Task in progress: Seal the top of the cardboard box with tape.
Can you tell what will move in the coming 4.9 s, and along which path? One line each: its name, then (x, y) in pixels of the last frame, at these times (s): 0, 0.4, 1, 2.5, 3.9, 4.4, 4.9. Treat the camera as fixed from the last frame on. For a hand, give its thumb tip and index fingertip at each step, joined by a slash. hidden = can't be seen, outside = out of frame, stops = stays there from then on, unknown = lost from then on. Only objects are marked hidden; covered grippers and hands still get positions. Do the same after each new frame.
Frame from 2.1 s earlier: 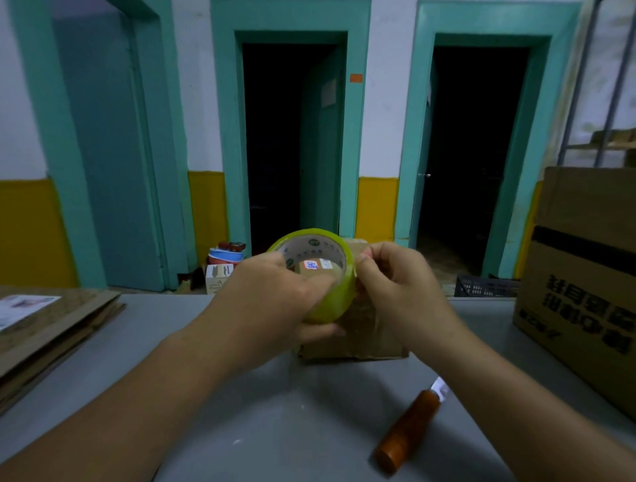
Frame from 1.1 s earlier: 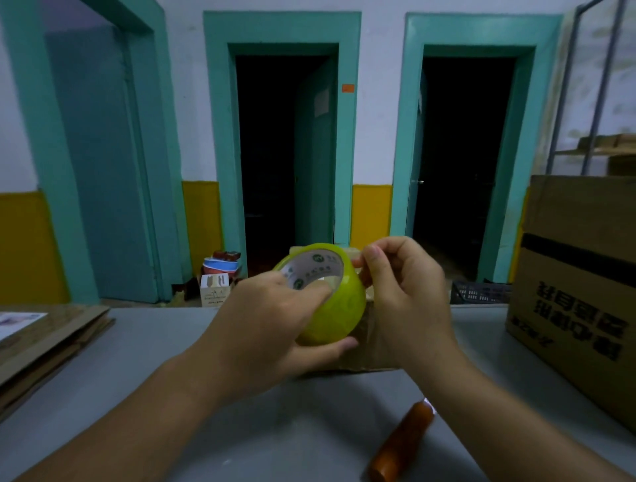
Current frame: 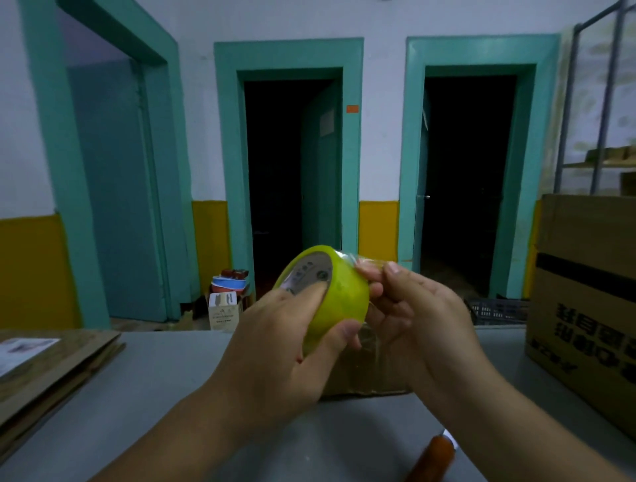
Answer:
yellow tape roll: (323, 294) (325, 288) (326, 302) (322, 301) (335, 302) (324, 305) (299, 292)
left hand: (356, 317)/(342, 329) (354, 314)/(343, 316) (358, 352)/(340, 313) (347, 345)/(333, 322) (348, 317)/(362, 326) (346, 341)/(354, 313) (283, 253)/(284, 303)
right hand: (383, 266)/(358, 273) (381, 267)/(358, 265) (391, 293)/(367, 281) (360, 298)/(362, 296) (383, 281)/(395, 296) (374, 296)/(363, 304) (417, 272)/(410, 280)

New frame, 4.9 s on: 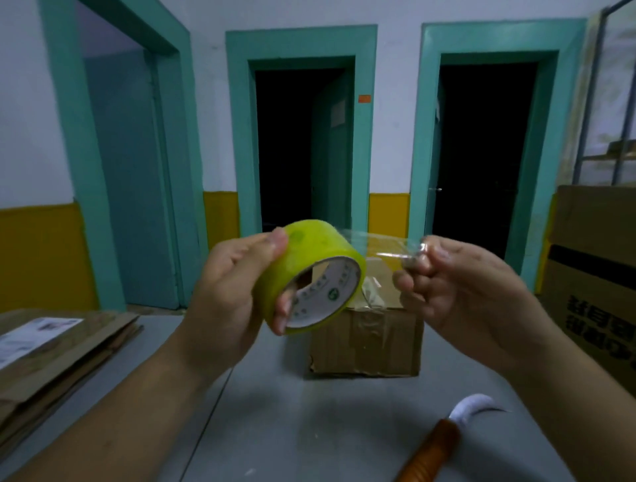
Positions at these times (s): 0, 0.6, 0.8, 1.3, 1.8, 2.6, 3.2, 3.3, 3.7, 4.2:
yellow tape roll: (311, 276) (260, 269) (272, 272) (259, 294) (256, 292) (276, 272) (284, 295) (279, 294) (279, 287) (275, 298)
left hand: (297, 238)/(296, 288) (218, 223)/(249, 248) (270, 251)/(285, 249) (257, 272)/(282, 268) (256, 270)/(279, 271) (259, 257)/(285, 251) (277, 254)/(297, 275) (277, 253)/(296, 276) (266, 244)/(260, 301) (267, 249)/(247, 305)
right hand: (427, 258)/(420, 267) (469, 288)/(423, 249) (471, 248)/(434, 267) (424, 310)/(402, 265) (429, 296)/(404, 264) (462, 237)/(440, 244) (438, 266)/(426, 268) (439, 270)/(435, 256) (466, 253)/(445, 254) (438, 275)/(428, 268)

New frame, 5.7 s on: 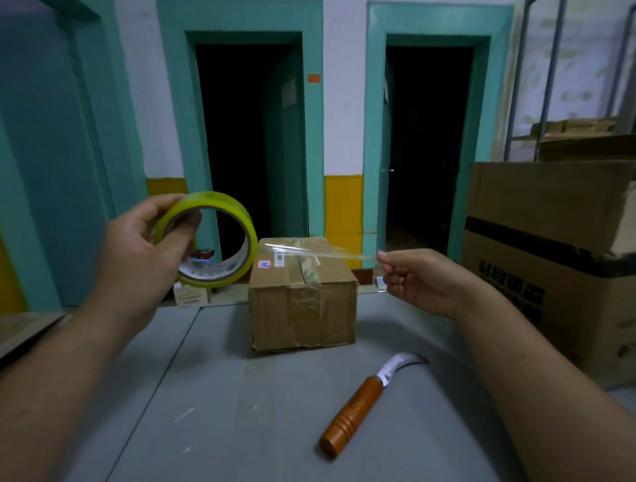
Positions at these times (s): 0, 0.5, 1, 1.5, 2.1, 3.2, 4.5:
yellow tape roll: (206, 240) (209, 256) (207, 263) (207, 264) (206, 264) (200, 255) (190, 255)
left hand: (194, 211)/(197, 200) (200, 229)/(204, 215) (203, 242)/(206, 226) (202, 243)/(204, 229) (201, 243)/(204, 229) (194, 238)/(194, 215) (172, 250)/(182, 218)
right hand: (378, 262)/(378, 269) (372, 285)/(372, 293) (355, 294)/(350, 307) (359, 292)/(344, 293) (369, 295)/(354, 292) (265, 254)/(265, 258) (238, 266)/(244, 286)

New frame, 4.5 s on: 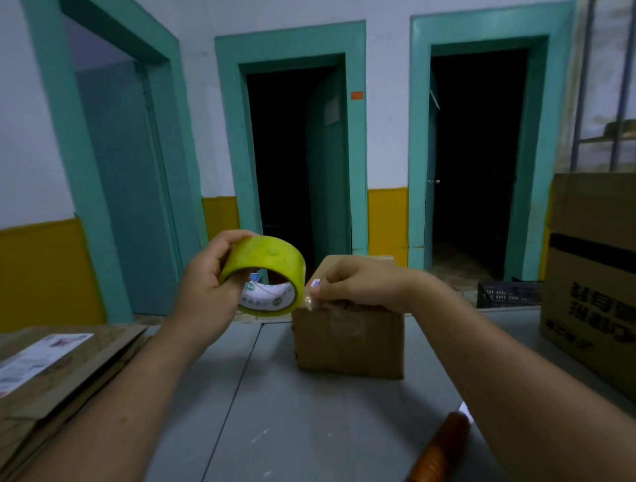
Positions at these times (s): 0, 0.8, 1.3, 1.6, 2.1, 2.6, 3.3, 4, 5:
yellow tape roll: (263, 275) (227, 295) (220, 303) (215, 296) (208, 299) (216, 327) (175, 330) (208, 329) (227, 329)
left hand: (246, 270)/(259, 240) (212, 290)/(244, 261) (205, 297)/(239, 264) (199, 289)/(231, 256) (197, 287)/(227, 256) (210, 308)/(239, 284) (189, 317)/(223, 296) (198, 320)/(222, 297) (296, 330)/(281, 312)
right hand: (308, 286)/(314, 306) (331, 277)/(334, 292) (317, 286)/(325, 299) (314, 283)/(319, 289) (308, 291)/(316, 283) (308, 307)/(294, 291) (316, 306)/(287, 303) (304, 307)/(284, 275) (311, 303)/(302, 297)

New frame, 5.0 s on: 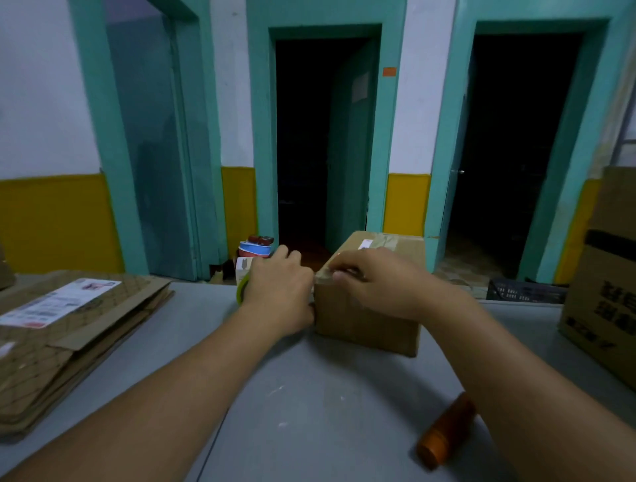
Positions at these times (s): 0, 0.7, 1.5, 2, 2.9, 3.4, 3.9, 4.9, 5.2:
yellow tape roll: (250, 290) (244, 311) (218, 320) stops
small plain cardboard box with barcode sticker: (369, 295) (369, 295) (379, 295) (380, 297) (377, 294) (376, 291) (375, 293) (370, 291) (370, 220)
left hand: (314, 300)/(301, 282) (290, 303)/(283, 298) (341, 269)/(354, 262) (349, 288)/(360, 271) (332, 284)/(338, 262) (330, 281)/(320, 299) (326, 289)/(325, 299) (338, 263)/(320, 296) (322, 280)/(322, 256)
right hand: (333, 273)/(324, 268) (352, 269)/(339, 266) (376, 272)/(363, 264) (401, 289)/(388, 276) (421, 294)/(422, 276) (417, 291)/(425, 301) (428, 299)/(428, 302) (421, 262)/(413, 287) (411, 277)/(403, 264)

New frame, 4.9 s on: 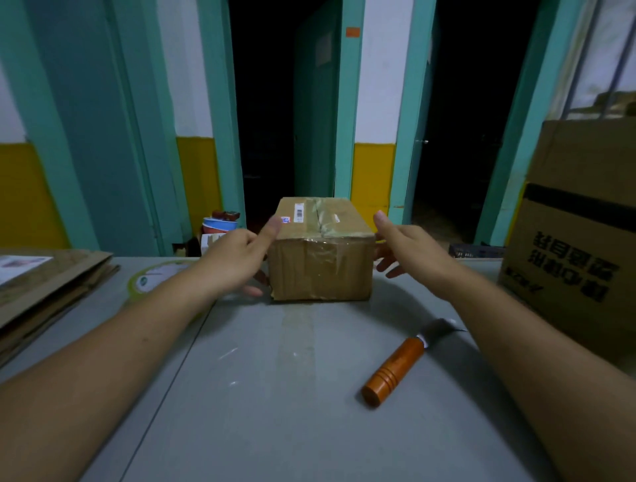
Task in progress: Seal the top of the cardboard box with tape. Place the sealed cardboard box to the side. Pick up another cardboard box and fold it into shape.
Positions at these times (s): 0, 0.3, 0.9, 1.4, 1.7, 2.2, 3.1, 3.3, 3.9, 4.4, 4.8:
small plain cardboard box with barcode sticker: (320, 249) (319, 179) (327, 237) (477, 268) (518, 304) stops
flattened patterned cardboard box with shipping label: (32, 282) (32, 282) (32, 282) (32, 282) (32, 282) (32, 282) outside outside outside (319, 136) (306, 192)
left hand: (287, 223)/(274, 260) (274, 243)/(275, 219) (257, 174)/(286, 190) (418, 207)/(426, 219) (492, 244)/(458, 234) (458, 241)/(424, 201) outside outside outside (267, 179)/(266, 163) (259, 212)/(261, 199)
right hand: (371, 219)/(367, 246) (363, 235)/(356, 223) (391, 186)/(368, 214) (618, 178)/(554, 205) (611, 301)/(579, 263) (552, 207)/(535, 187) outside outside/(20, 265) (30, 121)/(65, 26) (367, 177)/(365, 153) (353, 205)/(359, 183)

